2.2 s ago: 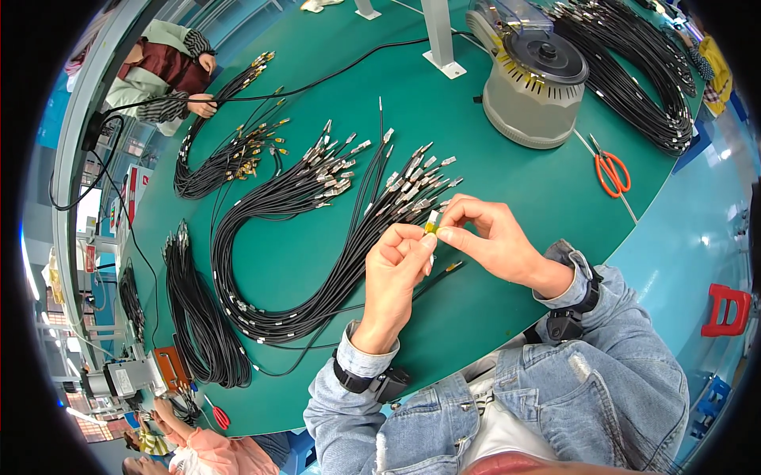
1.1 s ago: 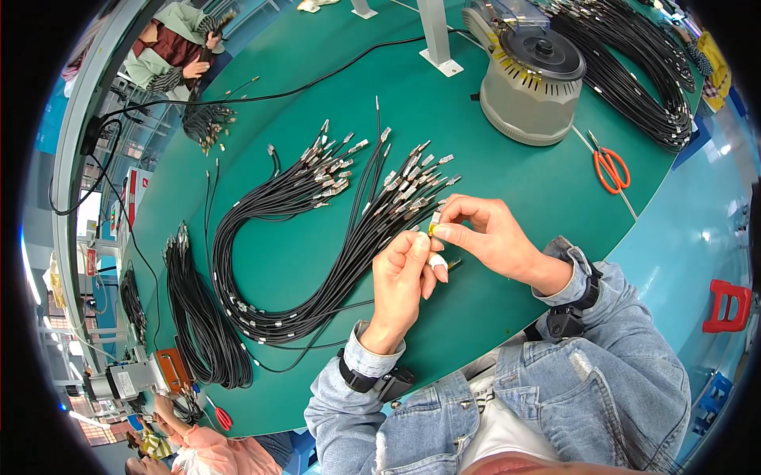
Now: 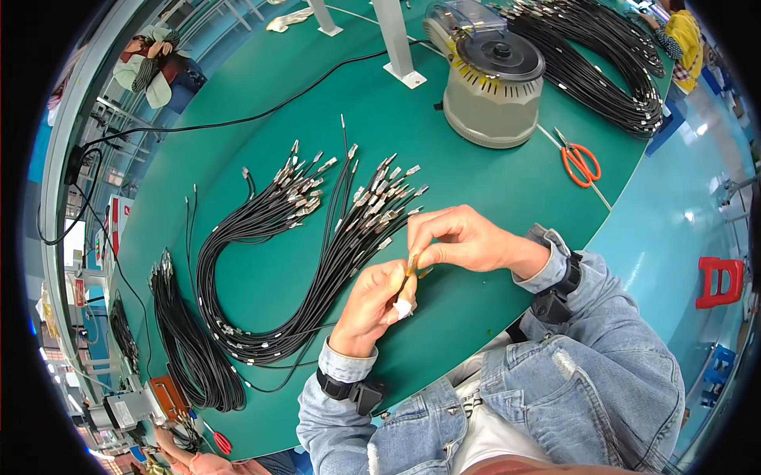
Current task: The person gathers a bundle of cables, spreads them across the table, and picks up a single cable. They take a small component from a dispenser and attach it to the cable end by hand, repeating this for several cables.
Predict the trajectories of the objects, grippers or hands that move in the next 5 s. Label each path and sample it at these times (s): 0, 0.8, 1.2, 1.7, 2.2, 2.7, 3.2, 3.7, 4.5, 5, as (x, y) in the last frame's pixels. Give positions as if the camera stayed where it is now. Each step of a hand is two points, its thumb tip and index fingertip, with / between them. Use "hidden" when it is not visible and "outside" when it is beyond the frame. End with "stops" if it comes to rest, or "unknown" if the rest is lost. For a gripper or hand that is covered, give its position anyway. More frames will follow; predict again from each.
black cable with metal connector: (405, 280) (439, 292) stops
black cable with metal connector: hidden hidden hidden (395, 226) (415, 232) (413, 239) (417, 245) (417, 247) (411, 253) (405, 251)
small piece of yellow tape: (409, 271) (460, 293) stops
small piece of yellow tape: hidden (493, 83) (469, 127) (448, 164) (446, 183) (426, 240) (421, 243) (419, 242) (414, 248) (411, 247)
left hand: (394, 262)/(408, 294) (376, 267)/(373, 255) (367, 268)/(364, 255) (337, 250)/(329, 251) (398, 240)/(391, 226) (404, 244)/(419, 247) (405, 250)/(419, 254) (407, 250)/(417, 257) (400, 244)/(411, 263) (391, 242)/(407, 261)
right hand: (421, 265)/(414, 260) (503, 78)/(497, 87) (481, 122)/(473, 134) (455, 163)/(454, 176) (455, 188)/(453, 197) (431, 244)/(436, 247) (426, 250)/(434, 253) (425, 250)/(433, 255) (423, 254)/(423, 255) (421, 241)/(416, 245)

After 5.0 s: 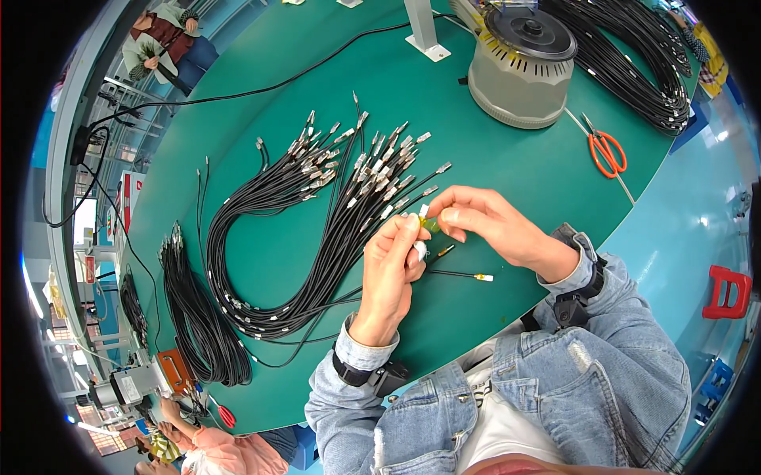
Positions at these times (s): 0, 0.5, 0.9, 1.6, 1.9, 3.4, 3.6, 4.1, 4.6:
black cable with metal connector: (422, 228) (424, 226) (428, 228) (428, 230) (428, 230) (428, 227) (434, 227) stops
left hand: (409, 219)/(424, 239) (417, 221)/(425, 235) (422, 227)/(431, 239) (418, 227)/(434, 240) (415, 228)/(433, 240) (430, 235)/(440, 247) (436, 237)/(438, 242) (442, 239)/(442, 245) (437, 237)/(435, 222)
right hand: (441, 219)/(434, 222) (439, 225)/(438, 229) (441, 224)/(440, 229) (442, 228)/(443, 233) (440, 229)/(443, 233) (451, 230)/(431, 203) (451, 223)/(433, 199) (450, 227)/(441, 223) (454, 223)/(435, 213)

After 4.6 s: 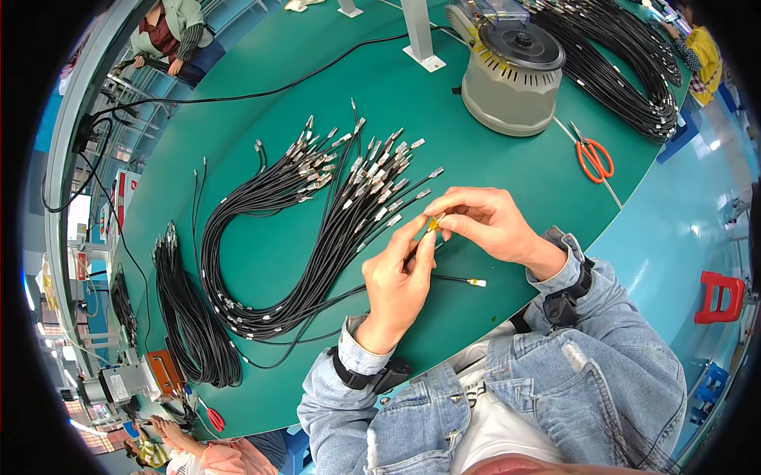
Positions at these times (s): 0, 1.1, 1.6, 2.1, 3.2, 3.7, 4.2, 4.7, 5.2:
black cable with metal connector: (428, 233) (433, 232) (433, 232) (432, 232) (434, 231) (435, 229) (447, 232) (457, 237) (457, 237)
small piece of yellow tape: (433, 223) (435, 226) (435, 226) (432, 226) (435, 226) (435, 228) (461, 221) hidden hidden
left hand: (429, 237)/(427, 222) (430, 238)/(429, 218) (430, 239)/(427, 220) (430, 237)/(425, 221) (431, 235)/(429, 224) (431, 237)/(430, 227) (419, 264)/(406, 240) (361, 320)/(344, 302) (307, 311)/(285, 294)
right hand: (446, 222)/(428, 213) (445, 226)/(431, 220) (445, 225)/(431, 219) (442, 227)/(430, 219) (444, 224)/(431, 217) (443, 225)/(434, 222) (470, 221)/(465, 214) (445, 303)/(416, 278) (418, 274)/(392, 248)

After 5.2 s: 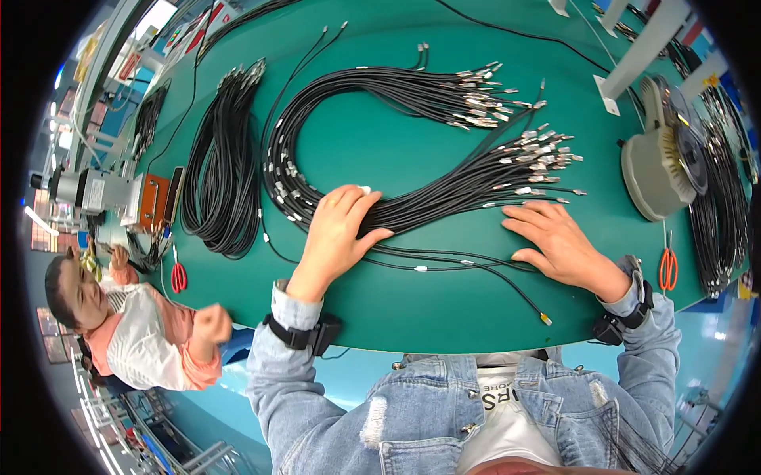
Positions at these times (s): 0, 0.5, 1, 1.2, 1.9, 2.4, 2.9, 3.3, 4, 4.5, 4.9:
U-shaped bundle of black cables: (293, 199) (295, 211) (296, 210) (300, 211) (312, 217) (325, 212) stops
black cable with metal connector: hidden hidden hidden hidden (534, 222) (541, 198) (541, 198) (541, 199) (543, 192) (549, 201) (550, 209)
small piece of yellow tape: hidden hidden hidden hidden hidden hidden (667, 163) (675, 164) (708, 154) (559, 213) (553, 207)
left hand: (384, 229)/(377, 198) (420, 239)/(403, 209) (431, 221)/(430, 194) (430, 215)/(428, 190) (463, 213)/(464, 182) (541, 201)/(543, 200) unknown
right hand: (519, 262)/(511, 225) (531, 222)/(524, 188) (547, 194)/(544, 179) (536, 185)/(533, 174) (556, 227)/(561, 226) (628, 200)/(624, 190) (673, 167)/(661, 163) (683, 168)/(674, 161) (696, 169)/(701, 157) (562, 223)/(564, 225) (557, 219)/(560, 223)

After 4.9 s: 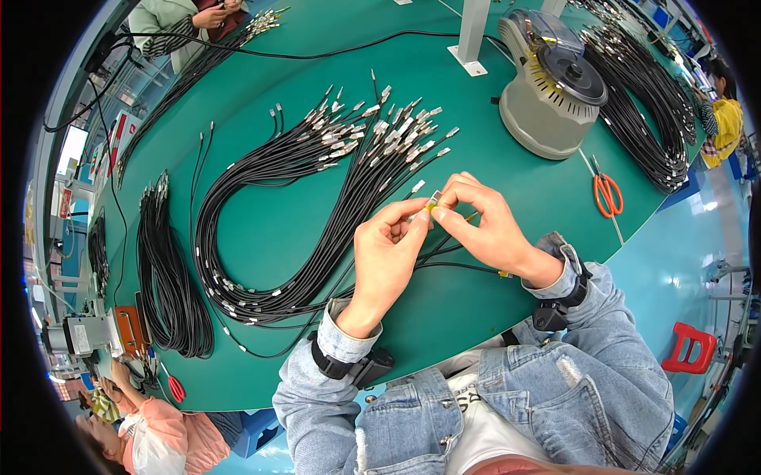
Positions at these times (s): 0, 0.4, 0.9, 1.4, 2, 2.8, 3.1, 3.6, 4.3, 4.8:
left hand: (426, 216)/(429, 202) (426, 217)/(430, 204) (430, 216)/(434, 207) (426, 213)/(434, 215) (419, 211)/(430, 216) (428, 217)/(429, 198) (427, 217)/(430, 198) (425, 216)/(429, 198) (429, 223)/(426, 213) (413, 216)/(409, 211)
right hand: (438, 216)/(446, 217) (440, 214)/(450, 217) (441, 214)/(453, 218) (440, 215)/(453, 220) (444, 223)/(451, 221) (444, 220)/(450, 217) (443, 221)/(448, 219) (443, 220)/(449, 221) (441, 217)/(444, 214) (437, 223)/(432, 203)

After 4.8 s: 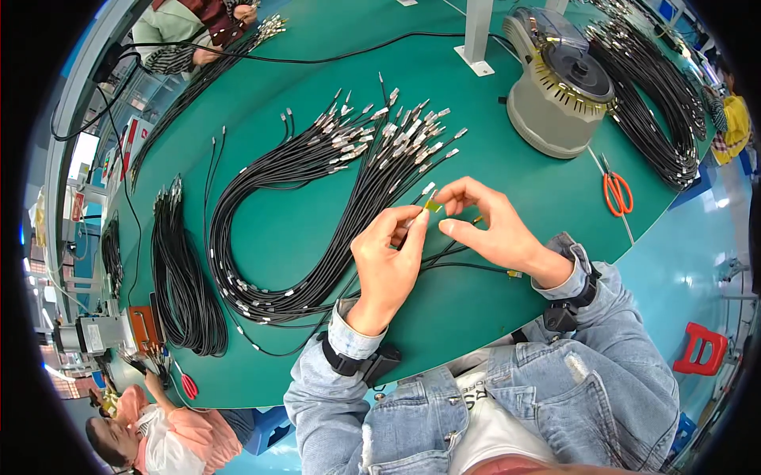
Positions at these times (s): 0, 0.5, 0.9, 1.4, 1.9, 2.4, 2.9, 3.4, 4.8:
black cable with metal connector: (426, 211) (432, 215) (432, 216) (427, 213) (432, 216) (433, 221) (437, 220) (439, 232) (451, 265)
small piece of yellow tape: (432, 205) (435, 210) (435, 211) (431, 207) (436, 212) (436, 216) (442, 214) (444, 226) (470, 260)
left hand: (422, 217)/(418, 212) (432, 219)/(429, 218) (424, 217)/(425, 220) (427, 218)/(424, 221) (431, 221)/(429, 224) (425, 219)/(431, 230) (429, 221)/(436, 235) (443, 239)/(445, 241) (408, 216)/(406, 207)
right hand: (445, 224)/(441, 204) (448, 217)/(451, 220) (447, 217)/(449, 222) (446, 217)/(445, 216) (447, 219)/(446, 220) (445, 220)/(444, 221) (440, 221)/(440, 217) (459, 218)/(448, 201) (602, 47)/(598, 41)

